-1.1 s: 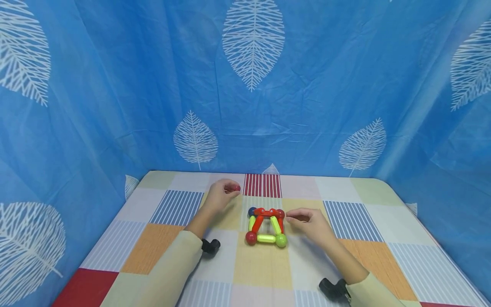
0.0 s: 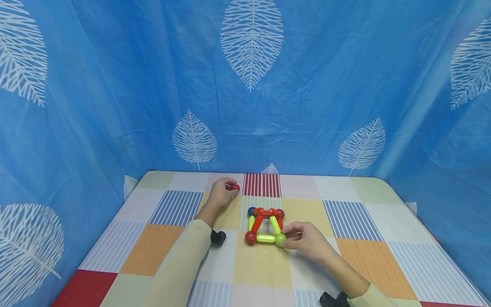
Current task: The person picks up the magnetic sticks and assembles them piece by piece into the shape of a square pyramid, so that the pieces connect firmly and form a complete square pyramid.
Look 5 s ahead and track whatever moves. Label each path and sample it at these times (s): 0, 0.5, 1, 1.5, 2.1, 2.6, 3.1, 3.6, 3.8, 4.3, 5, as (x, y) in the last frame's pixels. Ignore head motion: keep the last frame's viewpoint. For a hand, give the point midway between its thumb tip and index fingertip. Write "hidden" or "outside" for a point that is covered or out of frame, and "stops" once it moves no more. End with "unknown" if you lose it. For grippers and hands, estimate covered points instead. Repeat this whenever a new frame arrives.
red magnetic ball: (236, 188) (239, 189) (250, 195) (259, 204) (265, 209) (267, 211) stops
left hand: (238, 188) (242, 189) (253, 196) (263, 205) (271, 210) (269, 213) (262, 227) (264, 222) (269, 213) (266, 217) (256, 230)

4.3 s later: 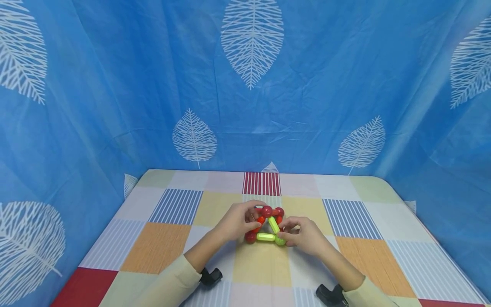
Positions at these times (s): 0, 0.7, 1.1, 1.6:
left hand: (266, 216) (257, 229) (256, 232) (254, 238)

